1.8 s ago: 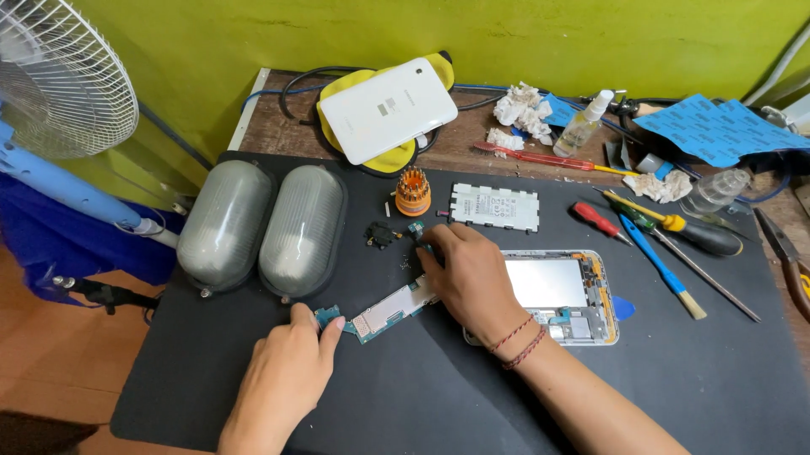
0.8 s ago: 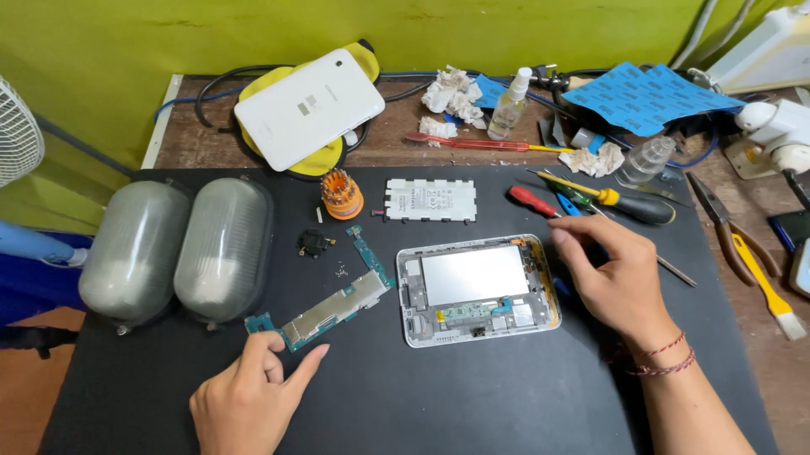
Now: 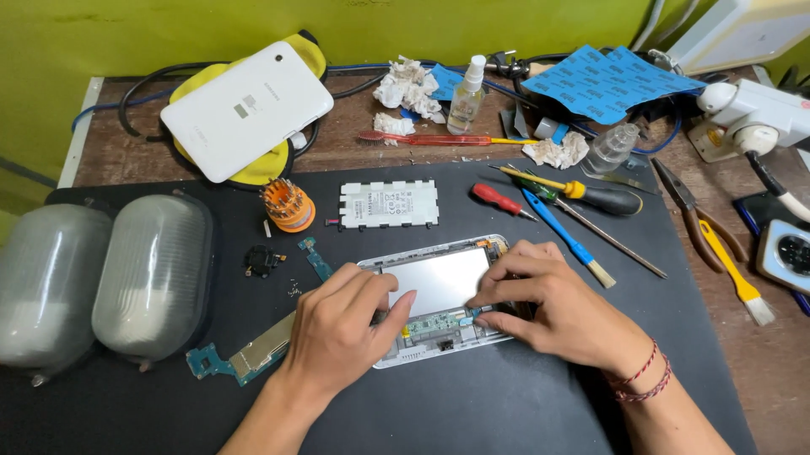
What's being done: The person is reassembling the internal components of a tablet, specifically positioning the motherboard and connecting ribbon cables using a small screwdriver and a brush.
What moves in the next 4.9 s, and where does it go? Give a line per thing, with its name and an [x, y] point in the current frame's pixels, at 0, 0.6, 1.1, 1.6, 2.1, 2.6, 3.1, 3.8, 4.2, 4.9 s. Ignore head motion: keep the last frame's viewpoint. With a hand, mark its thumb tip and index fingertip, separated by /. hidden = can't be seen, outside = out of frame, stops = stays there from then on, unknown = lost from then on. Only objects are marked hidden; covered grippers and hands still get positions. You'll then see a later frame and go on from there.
blue-handled brush: [567, 238] [567, 238] [567, 238] [567, 238] [567, 238] [567, 238] [567, 238] [567, 238] [547, 216] [567, 217]
left hand: [410, 291]/[391, 297] [422, 371]/[418, 304] [421, 372]/[414, 307] [412, 370]/[403, 306] [412, 366]/[403, 325] [409, 362]/[406, 324] [411, 367]/[406, 321] [396, 370]/[381, 246] [389, 374]/[379, 248] [393, 367]/[380, 255]
right hand: [477, 322]/[467, 313] [476, 320]/[465, 306] [462, 370]/[452, 364] [464, 372]/[460, 374] [479, 325]/[469, 308] [475, 320]/[472, 318] [494, 285]/[496, 286] [513, 254]/[500, 241] [568, 233]/[568, 221] [577, 243]/[576, 245]

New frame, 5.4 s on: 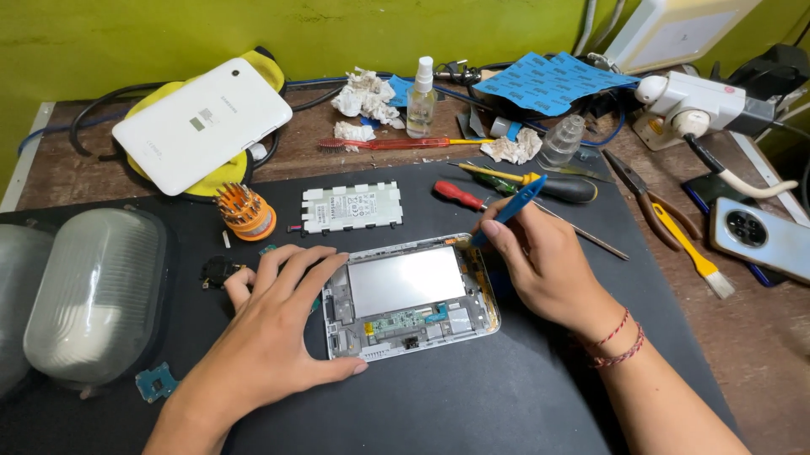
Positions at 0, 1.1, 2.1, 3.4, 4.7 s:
blue-handled brush: [509, 211] [503, 207] [513, 206] [536, 199] [589, 194]
blue plastic pry pick: [501, 283] [501, 283] [501, 283] [501, 283] [567, 319]
left hand: [360, 370]/[347, 260] [361, 370]/[348, 262] [362, 370]/[352, 262] [406, 351]/[393, 318] [597, 436]/[571, 323]
right hand: [492, 225]/[487, 232] [493, 222]/[483, 223] [501, 220]/[490, 223] [519, 209]/[510, 214] [563, 191]/[547, 201]

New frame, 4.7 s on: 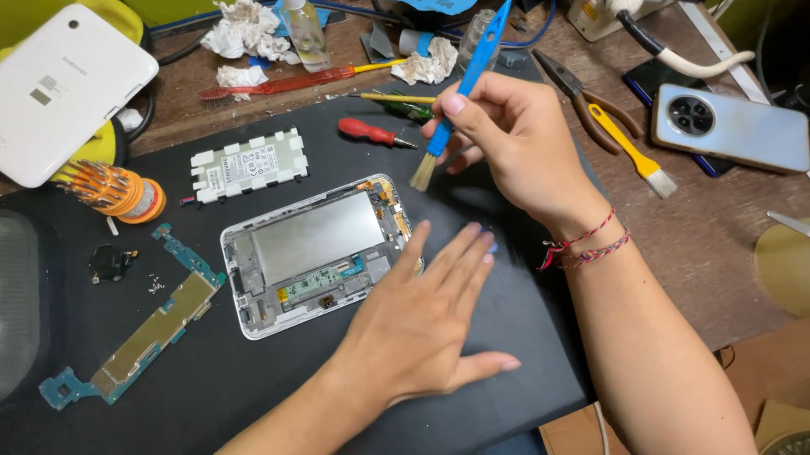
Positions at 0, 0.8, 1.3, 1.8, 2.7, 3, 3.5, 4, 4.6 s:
blue-handled brush: [461, 97] [443, 97] [415, 126] [416, 132] [394, 170] [379, 242] [383, 209] [355, 253] [336, 276]
blue plastic pry pick: [491, 248] [435, 188] stops
left hand: [519, 363]/[492, 251] [369, 328]/[337, 220] [286, 334]/[233, 208] [294, 341]/[260, 216] stops
right hand: [446, 100]/[439, 118] [421, 113]/[412, 113] [399, 141]/[398, 160] [401, 147]/[405, 161] [383, 188]/[394, 206] [366, 260]/[400, 278] [374, 229]/[388, 250] [341, 280]/[330, 287] [347, 295]/[343, 300]

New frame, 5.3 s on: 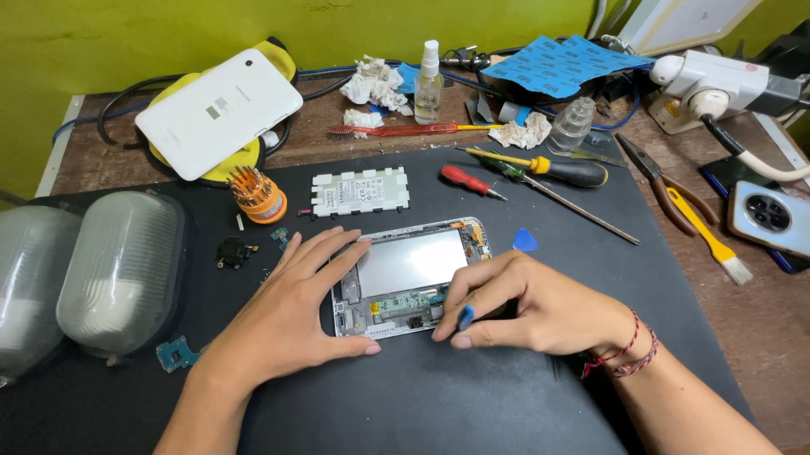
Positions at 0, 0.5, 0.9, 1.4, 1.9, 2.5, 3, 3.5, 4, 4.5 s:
blue-handled brush: [464, 317] [471, 316] [463, 321] [447, 284] [452, 274] [393, 291] [416, 290] [457, 268] [350, 319] [385, 311]
left hand: [376, 353]/[371, 239] [374, 352]/[371, 242] [375, 350]/[372, 241] [374, 357]/[372, 242] [373, 363]/[370, 244] [373, 363]/[370, 244] [369, 373]/[368, 246] [346, 376]/[342, 231] [343, 362]/[338, 234] [343, 361]/[338, 234]
right hand: [453, 346]/[439, 343] [443, 345]/[433, 340] [438, 345]/[430, 344] [452, 309]/[436, 298] [417, 297]/[422, 298] [388, 321]/[378, 307] [397, 315]/[396, 310] [422, 293]/[419, 289] [338, 344]/[334, 340] [365, 334]/[364, 325]

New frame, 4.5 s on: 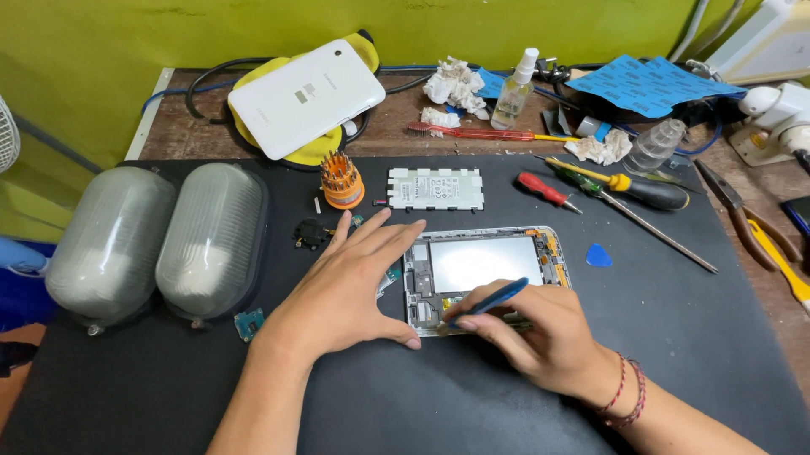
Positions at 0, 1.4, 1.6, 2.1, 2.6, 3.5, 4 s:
blue-handled brush: [486, 303] [462, 294] [527, 294] [422, 249] [397, 246] [405, 254] [405, 252]
left hand: [416, 349]/[424, 225] [412, 351]/[419, 221] [413, 351]/[421, 224] [415, 344]/[414, 217] [413, 342]/[417, 226] [410, 348]/[411, 211] [407, 347]/[415, 219]
right hand: [466, 324]/[462, 315] [461, 327]/[475, 322] [492, 317]/[491, 307] [409, 267]/[408, 259] [393, 274]/[402, 274] [394, 269]/[406, 287] [394, 271]/[412, 286]

